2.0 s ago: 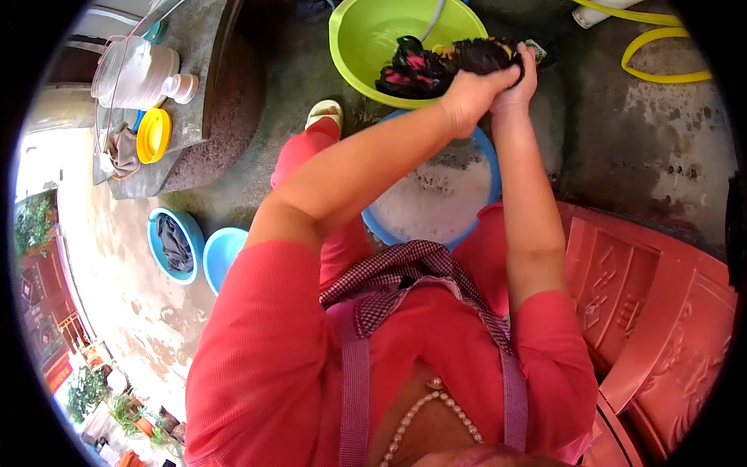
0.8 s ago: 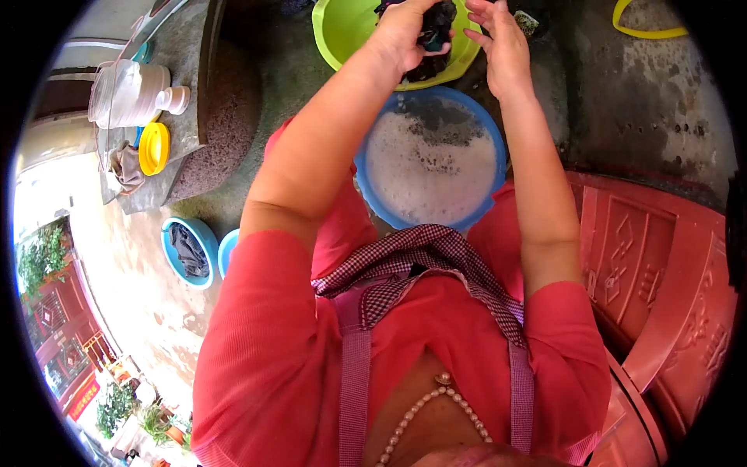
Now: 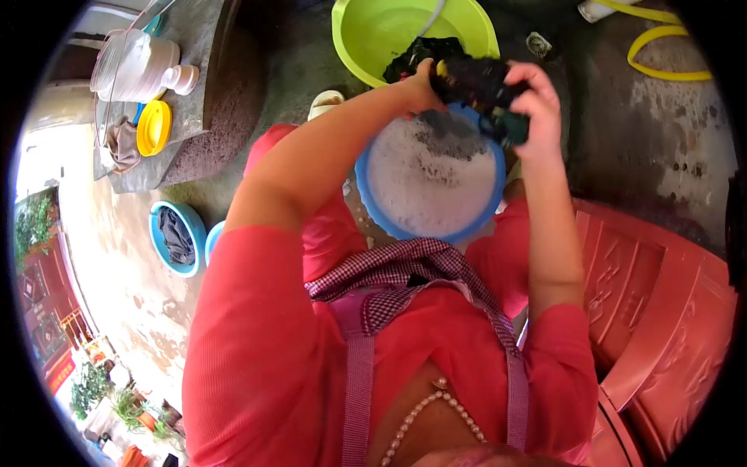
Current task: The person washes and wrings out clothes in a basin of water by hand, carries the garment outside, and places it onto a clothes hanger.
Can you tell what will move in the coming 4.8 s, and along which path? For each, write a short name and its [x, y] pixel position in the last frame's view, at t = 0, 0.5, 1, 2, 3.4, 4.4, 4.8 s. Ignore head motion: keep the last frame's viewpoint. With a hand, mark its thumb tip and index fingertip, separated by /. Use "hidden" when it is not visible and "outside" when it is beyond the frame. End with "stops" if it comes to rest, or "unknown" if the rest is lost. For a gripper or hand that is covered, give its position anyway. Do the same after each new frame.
dark floral garment: [467, 79] [445, 41] [417, 12] [399, 44] [400, 42] [401, 40] outside
left hand: [447, 97]/[446, 82] [397, 22]/[396, 17] [376, 30]/[378, 12] [382, 72]/[370, 73] [375, 65]/[374, 59] stops
right hand: [513, 105]/[506, 79] [542, 43]/[545, 22] [464, 22]/outside [404, 79]/[413, 72] [423, 65]/[422, 44] [421, 89]/[415, 82] outside

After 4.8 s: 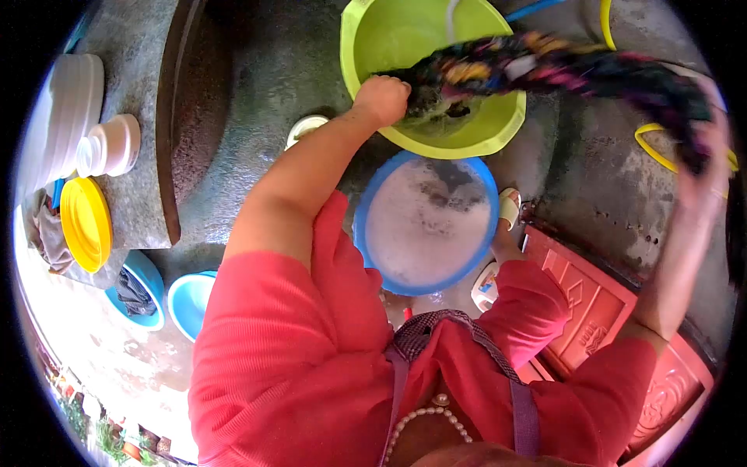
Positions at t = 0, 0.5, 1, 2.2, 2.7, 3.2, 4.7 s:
dark floral garment: [549, 64] [442, 69] [418, 71] [557, 237] [520, 175] [603, 192] [539, 209]
left hand: [400, 100]/[396, 98] [405, 94]/[400, 93] [404, 94]/[397, 94] [545, 217]/[552, 205] [557, 103]/[550, 102] [606, 182]/[618, 181] [527, 196]/[526, 175]
right hand: [695, 122]/[691, 78] [524, 71]/[529, 50] [437, 136]/[435, 112] [608, 272]/[606, 245] [556, 235]/[549, 210] [487, 173]/[507, 144] [552, 238]/[576, 190]

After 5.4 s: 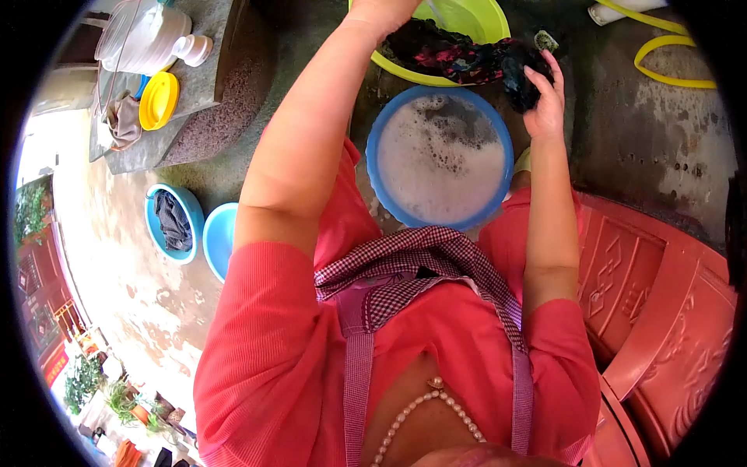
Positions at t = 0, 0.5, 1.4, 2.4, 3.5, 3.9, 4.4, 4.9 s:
dark floral garment: [473, 58] [452, 53] [417, 45] [439, 41] [421, 35] [430, 30] [431, 26] [463, 26]
left hand: outside outside outside outside [350, 6]/[354, 3] [380, 19]/[384, 10] [403, 41]/[409, 20] [380, 19]/[378, 13]
right hand: [529, 68]/[542, 53] [519, 46]/[520, 28] [427, 56]/[427, 41] [458, 22]/[465, 26] [405, 65]/[407, 45] [439, 62]/[438, 57] [428, 79]/[429, 78] outside

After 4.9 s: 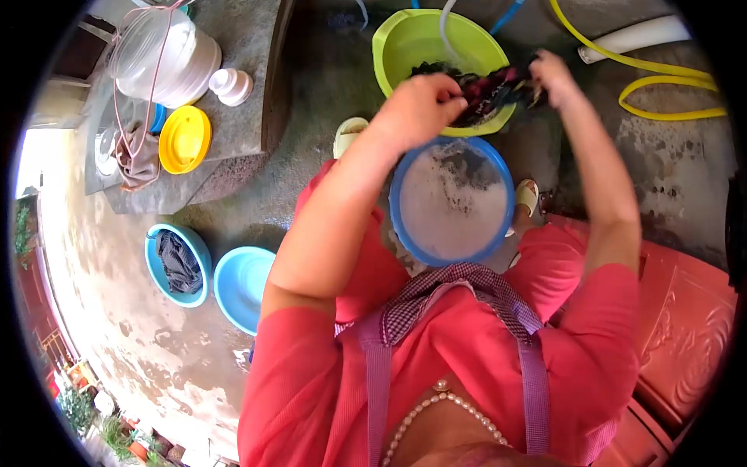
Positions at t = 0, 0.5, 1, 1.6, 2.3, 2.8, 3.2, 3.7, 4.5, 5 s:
dark floral garment: [490, 89] [465, 32] [433, 69] [431, 82] [467, 83] [474, 34] [435, 83] [430, 86] [492, 42] [430, 76]
left hand: [461, 104]/[452, 93] [419, 67]/[412, 61] [426, 80]/[421, 70] [452, 91]/[447, 79] [433, 89]/[429, 80] [418, 79]/[415, 71] [409, 79]/[406, 73] [442, 88]/[440, 78] [429, 76]/[424, 71] [410, 60]/[407, 58]

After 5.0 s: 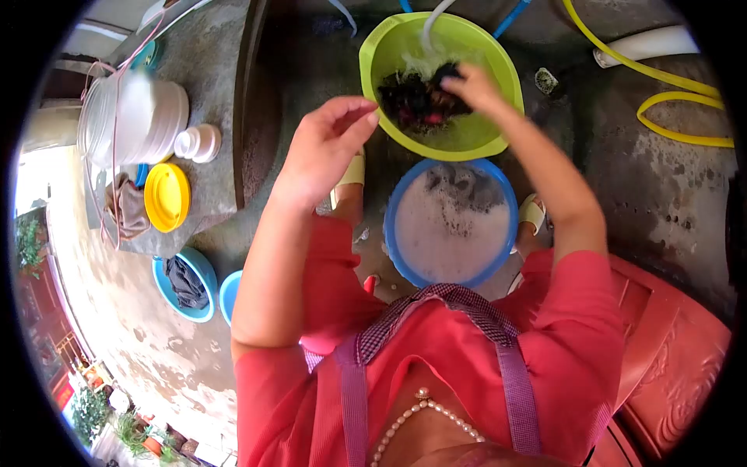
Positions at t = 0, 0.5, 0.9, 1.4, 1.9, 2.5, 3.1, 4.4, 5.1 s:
dark floral garment: [423, 97] [423, 93] [433, 91] [520, 142] [523, 105] [454, 120] [535, 179] [535, 157] [511, 175]
left hand: [375, 118]/[375, 108] [404, 133]/[401, 115] [441, 140]/[438, 124] [430, 112]/[419, 103] [468, 81]/[448, 56] [441, 95]/[394, 74] [535, 141]/[548, 166] [552, 133]/[545, 132] [567, 223]/[546, 207]
right hand: [441, 82]/[450, 68] [452, 101]/[455, 88] [439, 139]/[449, 135] [598, 94]/[596, 72] unknown

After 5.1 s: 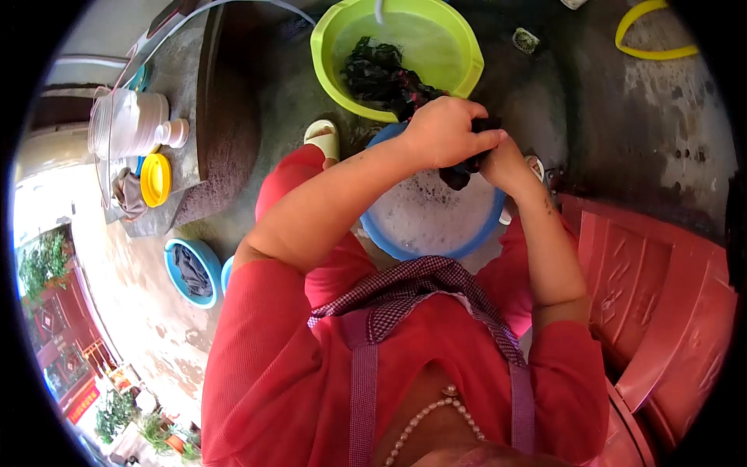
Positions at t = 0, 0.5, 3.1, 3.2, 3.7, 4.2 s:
dark floral garment: [426, 103] [410, 100] [360, 88] [366, 67] [379, 58] [411, 62]
left hand: [501, 137]/[475, 127] [494, 138]/[475, 124] outside outside outside [374, 60]/[375, 51]
right hand: [477, 147]/[468, 133] [460, 152]/[454, 127] [428, 92]/[425, 82] [370, 97]/[386, 89] [455, 49]/[451, 52] outside

